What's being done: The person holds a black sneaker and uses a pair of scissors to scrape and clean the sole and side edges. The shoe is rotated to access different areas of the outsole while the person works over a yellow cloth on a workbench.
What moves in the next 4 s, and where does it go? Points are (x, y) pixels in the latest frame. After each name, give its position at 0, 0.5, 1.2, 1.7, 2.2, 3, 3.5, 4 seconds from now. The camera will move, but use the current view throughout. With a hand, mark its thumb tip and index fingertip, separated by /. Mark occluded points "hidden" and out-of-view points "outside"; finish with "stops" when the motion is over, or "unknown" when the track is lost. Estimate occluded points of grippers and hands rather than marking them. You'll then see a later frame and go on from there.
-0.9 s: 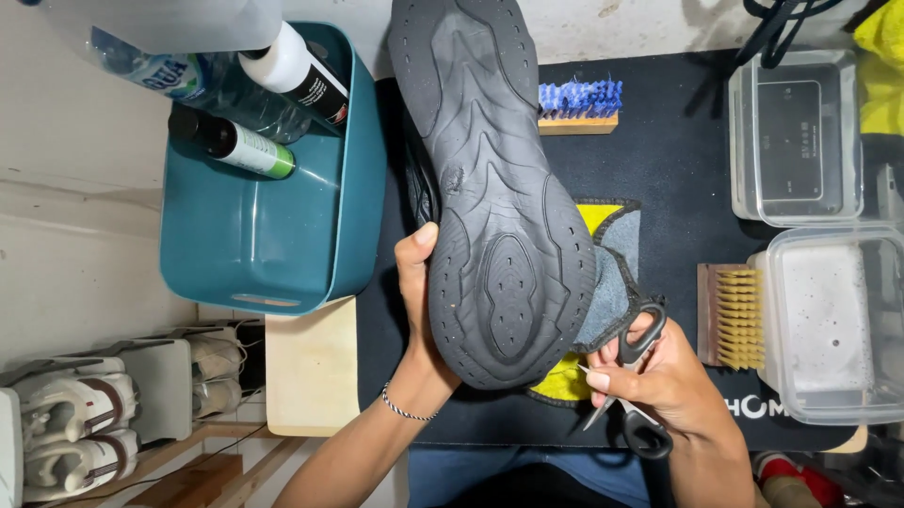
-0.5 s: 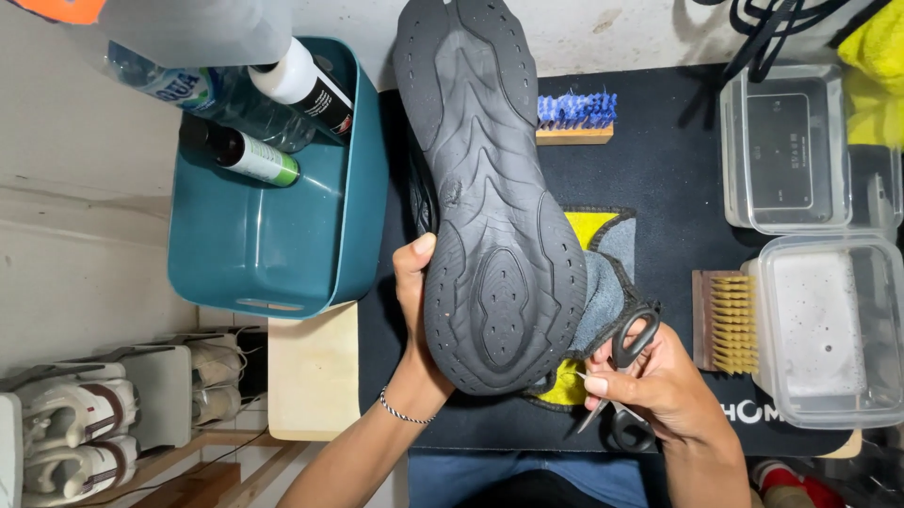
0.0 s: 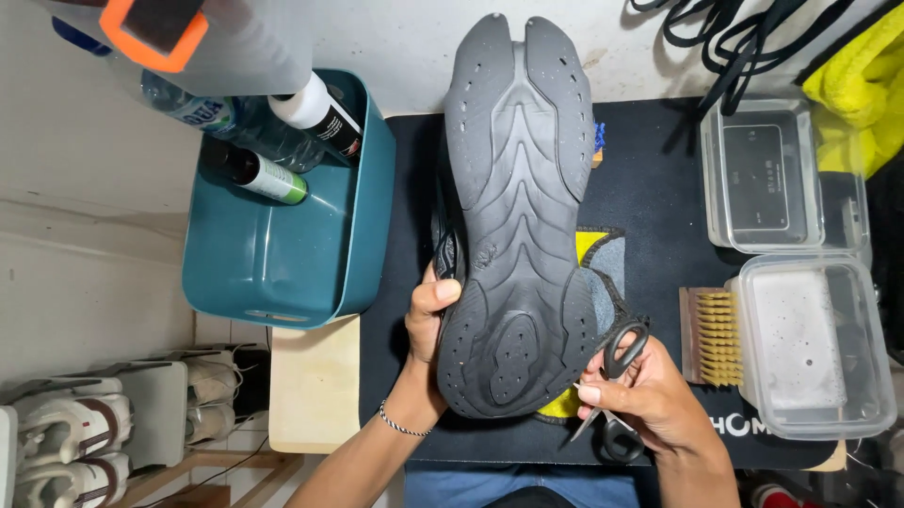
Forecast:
black sneaker: (516, 226) (506, 230) (521, 247) (519, 293) (503, 367) (485, 365) (466, 353) (475, 336)
black-handled scissors: (612, 395) (612, 397) (611, 399) (617, 387) (613, 380) (622, 388) (653, 347) (482, 176)
left hand: (457, 290)/(479, 229) (446, 276)/(493, 259) (465, 296)/(503, 235) (453, 344)/(489, 274) (438, 421)/(448, 334) (428, 421)/(438, 337) (409, 415)/(417, 336) (421, 409)/(418, 336)
right hand: (582, 394)/(593, 371) (582, 389)/(592, 367) (578, 383)/(579, 374) (599, 358)/(590, 287) (594, 358)/(589, 288) (603, 359)/(600, 334) (647, 319)/(650, 299) (490, 164)/(484, 152)

